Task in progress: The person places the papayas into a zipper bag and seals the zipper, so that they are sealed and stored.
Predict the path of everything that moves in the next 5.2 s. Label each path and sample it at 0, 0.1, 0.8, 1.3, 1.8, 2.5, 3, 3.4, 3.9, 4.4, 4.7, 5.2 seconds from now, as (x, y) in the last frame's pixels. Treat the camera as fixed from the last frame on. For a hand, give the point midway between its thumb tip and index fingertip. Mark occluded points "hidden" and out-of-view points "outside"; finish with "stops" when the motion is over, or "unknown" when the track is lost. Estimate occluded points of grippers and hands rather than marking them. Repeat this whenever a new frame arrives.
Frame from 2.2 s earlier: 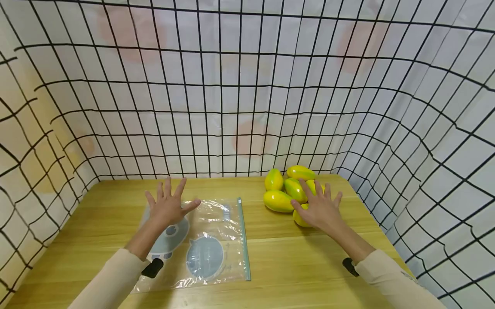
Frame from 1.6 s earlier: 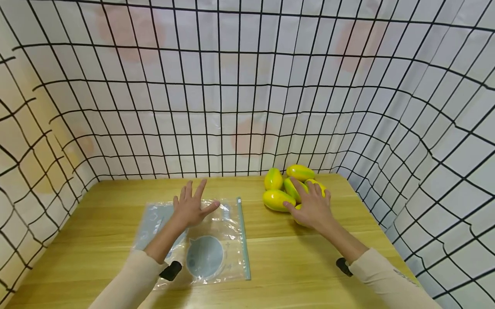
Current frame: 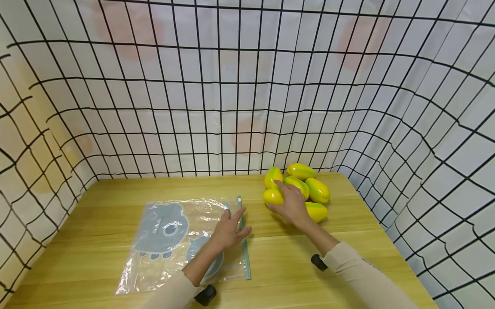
left hand: (251, 217) (251, 219) (252, 223) (249, 221) (247, 221) (244, 220) (239, 215) (236, 215) (238, 222) stops

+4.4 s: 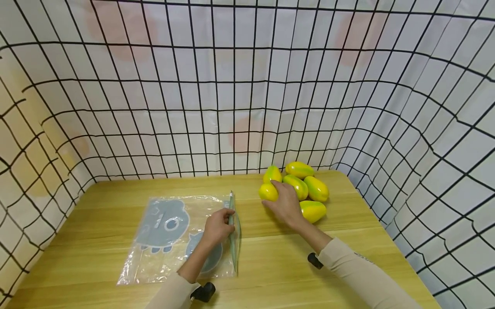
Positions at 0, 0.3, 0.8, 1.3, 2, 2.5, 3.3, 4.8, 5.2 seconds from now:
yellow-green papaya: (273, 193) (272, 193) (270, 190) (270, 189) (270, 189) (265, 190) (265, 193) (248, 199) (248, 202)
left hand: (237, 220) (237, 220) (240, 222) (240, 226) (240, 225) (239, 220) (235, 213) (234, 208) (233, 205)
right hand: (270, 190) (269, 190) (268, 187) (267, 187) (268, 187) (265, 188) (265, 190) (254, 190) (256, 193)

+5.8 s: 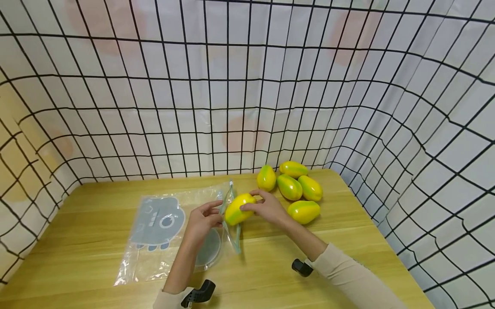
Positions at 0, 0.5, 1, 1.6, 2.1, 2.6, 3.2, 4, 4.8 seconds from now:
yellow-green papaya: (241, 209) (241, 210) (241, 211) (239, 210) (234, 211) (228, 211) (225, 212) (220, 210) (212, 207)
right hand: (248, 199) (250, 201) (250, 202) (249, 203) (242, 205) (237, 209) (235, 210) (233, 209) (230, 208)

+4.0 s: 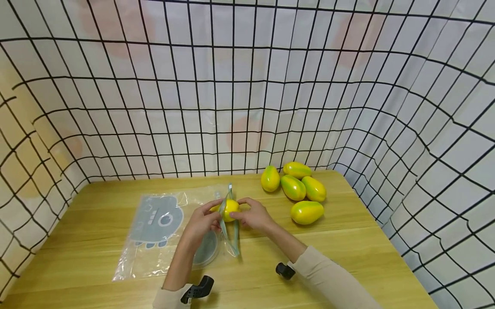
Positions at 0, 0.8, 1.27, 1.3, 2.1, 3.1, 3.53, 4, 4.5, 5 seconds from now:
yellow-green papaya: (225, 209) (217, 206) (215, 205) (216, 205) (213, 203) stops
right hand: (237, 208) (234, 207) (234, 206) (234, 206) (233, 205) (235, 202) (246, 198) (255, 191) (270, 193) (290, 192)

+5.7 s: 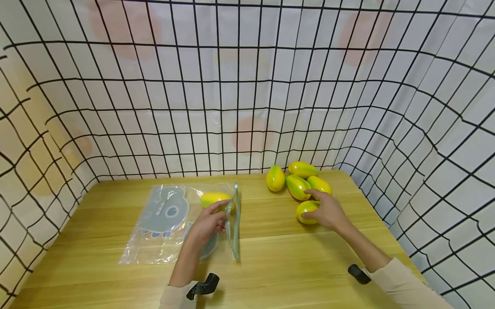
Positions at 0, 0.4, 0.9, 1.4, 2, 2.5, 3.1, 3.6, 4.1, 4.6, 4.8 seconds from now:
yellow-green papaya: (312, 212) (313, 212) (311, 211) (311, 210) (311, 210) (308, 211) (307, 212) (307, 212) (304, 210) (288, 207) (283, 206)
right hand: (306, 202) (307, 206) (306, 209) (306, 208) (306, 207) (303, 206) (301, 207) (307, 211) (304, 208) (289, 205) (283, 206)

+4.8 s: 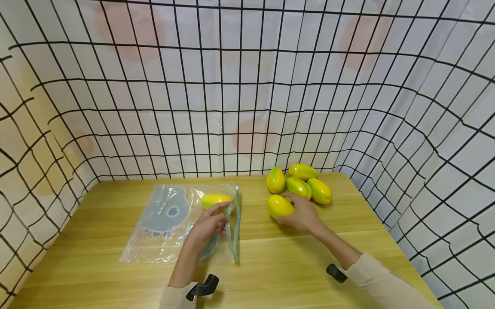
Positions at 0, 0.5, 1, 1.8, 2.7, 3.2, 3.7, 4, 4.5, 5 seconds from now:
yellow-green papaya: (283, 208) (268, 210) (254, 218) (245, 224) (243, 224) (243, 221) (241, 223) (238, 224) (234, 225) (227, 225)
right hand: (284, 207) (270, 209) (257, 217) (247, 223) (252, 224) (252, 219) (250, 219) (248, 220) (243, 222) (238, 222)

